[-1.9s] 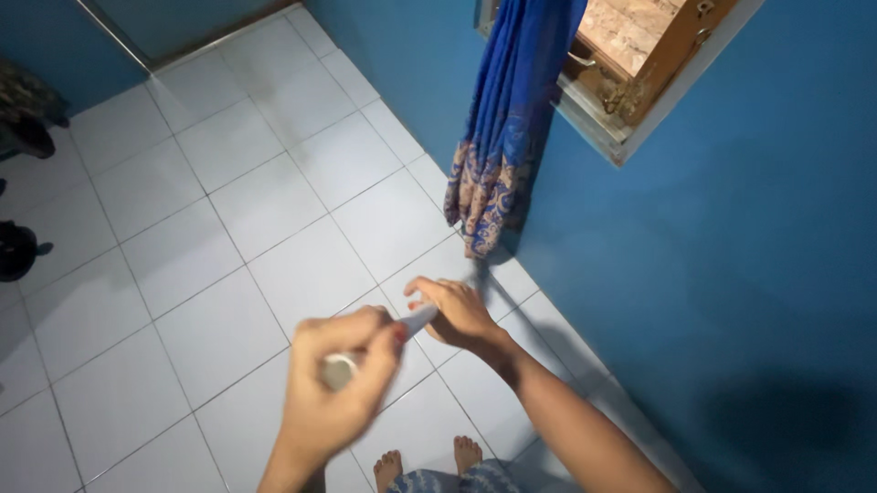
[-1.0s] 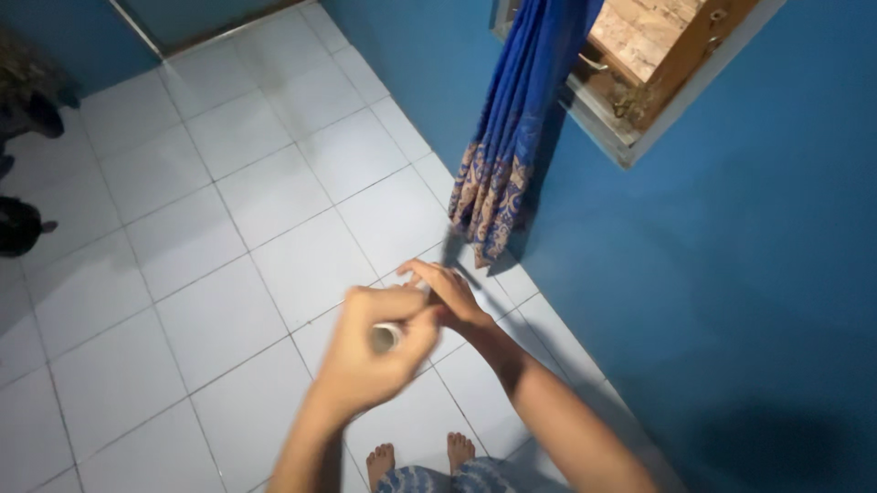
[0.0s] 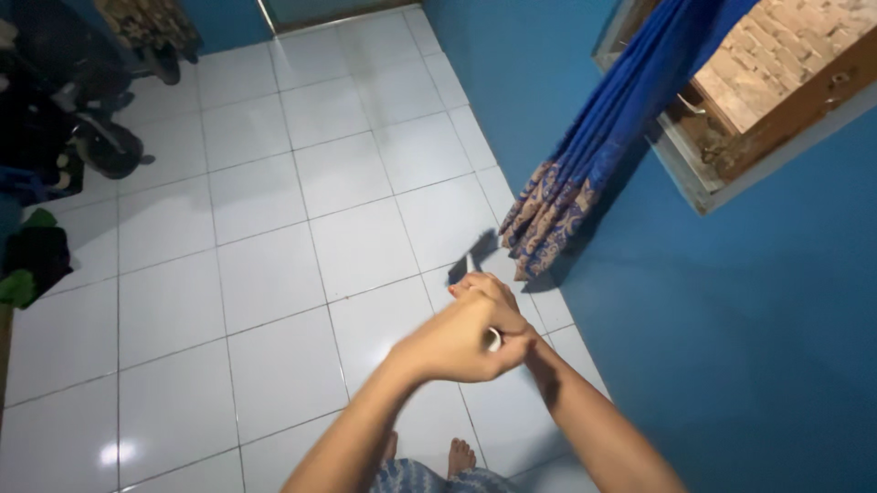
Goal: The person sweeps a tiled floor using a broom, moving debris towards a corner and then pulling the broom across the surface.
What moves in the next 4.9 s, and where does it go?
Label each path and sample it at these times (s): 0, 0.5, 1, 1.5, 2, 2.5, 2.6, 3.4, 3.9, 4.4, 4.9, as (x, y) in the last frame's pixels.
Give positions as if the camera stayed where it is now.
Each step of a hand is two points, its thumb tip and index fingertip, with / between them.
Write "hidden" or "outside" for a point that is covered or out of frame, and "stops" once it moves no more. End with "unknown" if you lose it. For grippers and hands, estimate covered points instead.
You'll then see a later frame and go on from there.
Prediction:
white-handled broom with blue bristles: (476, 283) (467, 305) (436, 278) (388, 305) (263, 362) (257, 412) (236, 391) (177, 486) (251, 366) outside (230, 357)
left hand: (520, 349)/(511, 352) (522, 287)/(494, 321) (431, 255)/(434, 293) (407, 316)/(407, 337) (62, 399)/(155, 411) (167, 422)/(184, 455) (171, 423)/(194, 432) outside (180, 431)/(209, 442) (127, 413)/(155, 460) (179, 364)/(204, 378)
right hand: (453, 294)/(466, 293) (442, 295)/(449, 296) (414, 280)/(423, 277) (379, 311)/(385, 310) (285, 356)/(295, 350) (259, 407)/(264, 404) (274, 385)/(281, 382) (193, 490)/(200, 474) (276, 365)/(287, 357) (223, 472)/(232, 490) (277, 362)/(278, 348)

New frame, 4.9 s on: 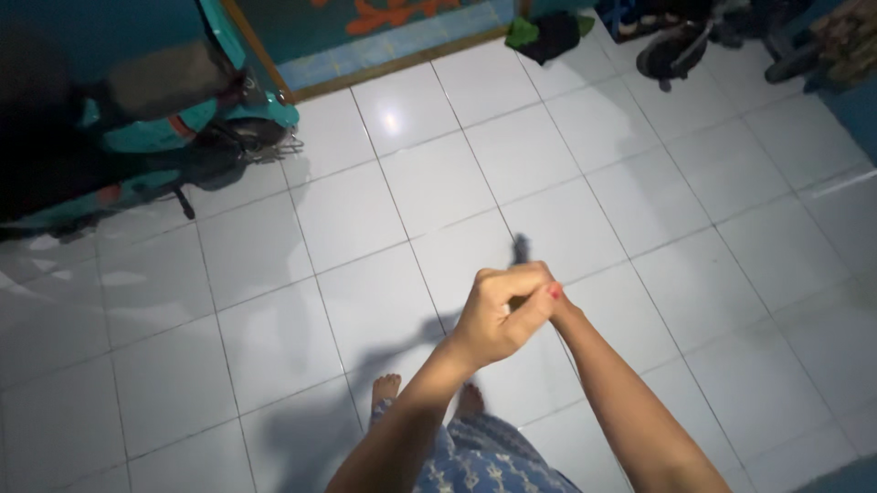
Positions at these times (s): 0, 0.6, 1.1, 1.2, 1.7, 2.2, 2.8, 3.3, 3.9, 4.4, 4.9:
white-handled broom with blue bristles: (521, 281) (402, 317) (501, 304) (499, 304) (379, 341) (480, 316) (299, 392) (418, 344) (257, 440) (429, 364) (396, 419)
left hand: (547, 288)/(531, 306) (518, 310)/(490, 336) (479, 323)/(473, 345) (465, 323)/(462, 347) (480, 324)/(453, 350) (464, 333)/(458, 357) (398, 375)/(384, 403) (398, 387)/(394, 406) (338, 409)/(330, 441) (433, 398)/(419, 430) (486, 430)/(473, 465)
right hand: (502, 297)/(513, 295) (404, 309)/(404, 334) (485, 308)/(497, 310) (482, 308)/(497, 311) (367, 347)/(378, 351) (469, 322)/(482, 323) (301, 385)/(328, 396) (427, 355)/(435, 349) (253, 422)/(288, 426) (435, 359)/(438, 357) (398, 390)/(410, 406)

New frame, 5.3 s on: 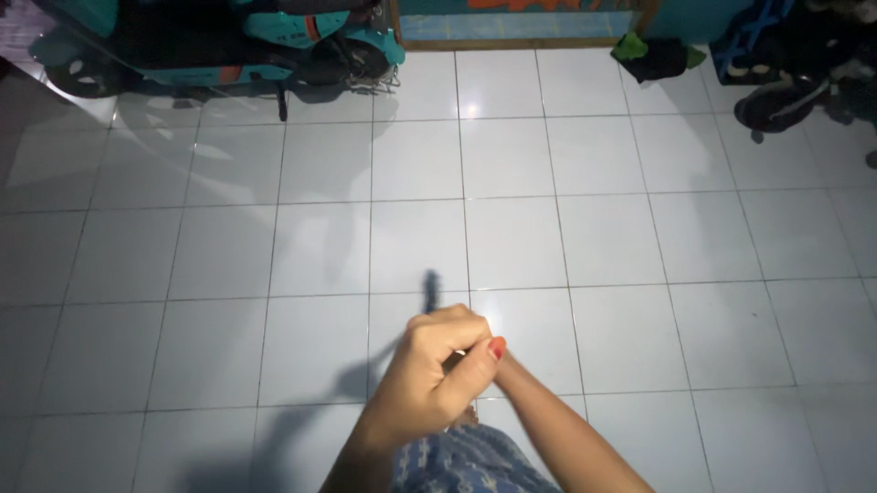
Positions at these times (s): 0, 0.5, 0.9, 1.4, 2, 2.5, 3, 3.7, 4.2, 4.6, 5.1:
white-handled broom with blue bristles: (441, 329) (487, 322) (337, 356) (452, 349) (285, 379) (443, 353) (309, 379) (490, 373) (337, 371) (428, 345) (383, 318)
left hand: (499, 342)/(478, 366) (492, 349)/(467, 383) (426, 368)/(402, 394) (412, 358)/(402, 388) (375, 399)/(346, 432) (409, 380)/(413, 398) (367, 420)/(335, 446) (448, 383)/(439, 415) (424, 395)/(390, 429) (417, 370)/(400, 405) (321, 331)/(303, 369)
right hand: (428, 334)/(433, 343) (465, 322)/(480, 330) (326, 353)/(334, 343) (449, 346)/(463, 349) (290, 376)/(303, 374) (442, 355)/(455, 357) (332, 385)/(343, 391) (478, 365)/(487, 367) (346, 368)/(354, 370) (422, 361)/(429, 349) (376, 326)/(386, 325)

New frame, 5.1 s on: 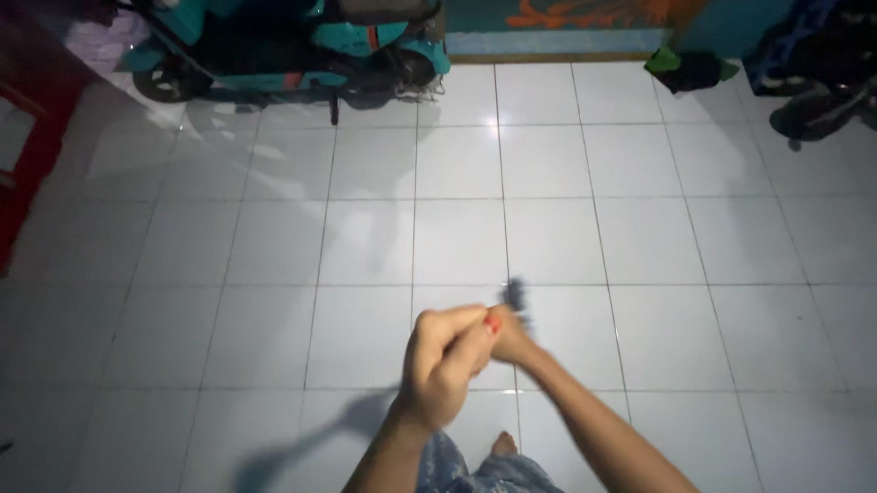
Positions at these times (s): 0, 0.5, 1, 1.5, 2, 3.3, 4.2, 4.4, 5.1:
white-handled broom with blue bristles: (493, 326) (375, 299) (427, 278) (290, 246) (407, 261) (552, 322) (515, 334) (579, 345) (510, 349)
left hand: (484, 327)/(467, 364) (438, 292)/(410, 328) (365, 249)/(362, 282) (366, 223)/(344, 248) (364, 230)/(351, 259) (544, 305)/(536, 330) (548, 325)/(535, 358) (576, 326)/(574, 354) (604, 331)/(571, 368)
right hand: (463, 338)/(471, 338) (405, 306)/(397, 308) (431, 290)/(434, 288) (281, 254)/(305, 266) (406, 285)/(409, 278) (526, 330)/(526, 322) (485, 353)/(485, 339) (558, 351)/(559, 348) (483, 343)/(476, 345)

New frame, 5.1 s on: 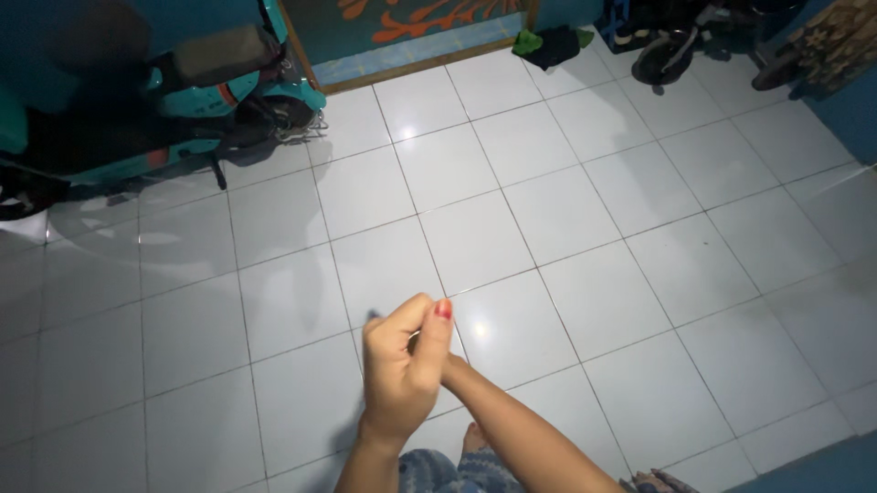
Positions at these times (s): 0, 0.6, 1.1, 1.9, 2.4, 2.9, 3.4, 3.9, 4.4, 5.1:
white-handled broom with blue bristles: (393, 344) (490, 325) (377, 306) (421, 283) (277, 286) (321, 242) (202, 240) (330, 228) (196, 226) (394, 196)
left hand: (444, 303)/(426, 348) (431, 316)/(435, 343) (470, 265)/(450, 295) (365, 272)/(366, 308) (310, 223)/(297, 257) (254, 204)/(258, 233) (244, 172)/(233, 203) (267, 203)/(268, 230) (151, 156)/(145, 195) (371, 165)/(369, 186)
right hand: (383, 344)/(379, 347) (485, 324)/(491, 326) (355, 314)/(378, 324) (416, 292)/(423, 290) (294, 292)/(307, 288) (328, 271)/(333, 259) (212, 251)/(244, 262) (342, 260)/(349, 255) (224, 246)/(236, 245) (392, 238)/(398, 230)

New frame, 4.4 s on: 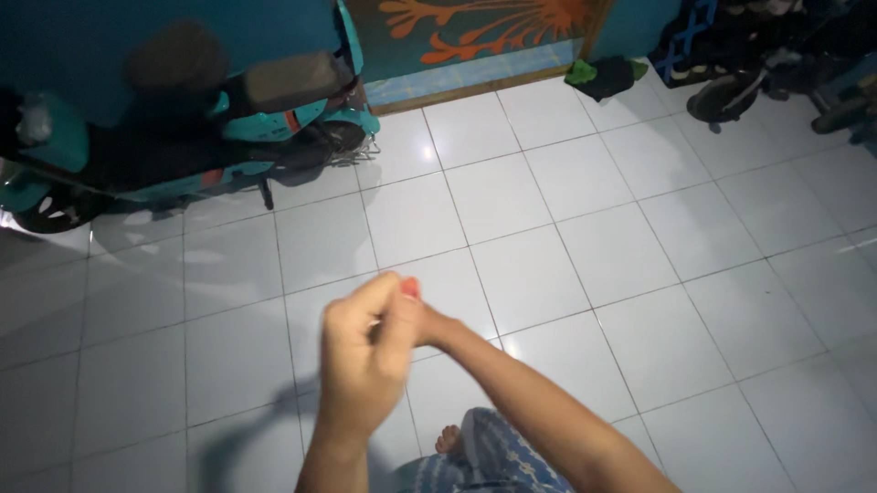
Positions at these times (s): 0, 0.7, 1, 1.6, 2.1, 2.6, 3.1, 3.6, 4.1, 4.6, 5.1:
white-handled broom with blue bristles: (381, 331) (545, 279) (557, 261) (540, 255) (598, 260) (472, 215) (515, 192) (405, 153) (474, 164) (394, 125) (469, 156)
left hand: (409, 294)/(396, 335) (569, 270)/(564, 292) (544, 235)/(548, 262) (618, 224)/(604, 252) (609, 236)/(606, 255) (570, 158)/(556, 177) (502, 154)/(496, 176) (490, 79)/(475, 100) (475, 126)/(476, 143) (460, 52)/(445, 80) (465, 104)/(460, 126)
right hand: (370, 331)/(381, 329) (515, 310)/(519, 301) (530, 282)/(527, 274) (506, 276)/(505, 283) (560, 280)/(568, 275) (446, 240)/(451, 245) (492, 223)/(497, 221) (390, 198)/(399, 200) (461, 212)/(468, 207) (386, 175)/(385, 176) (453, 203)/(461, 203)

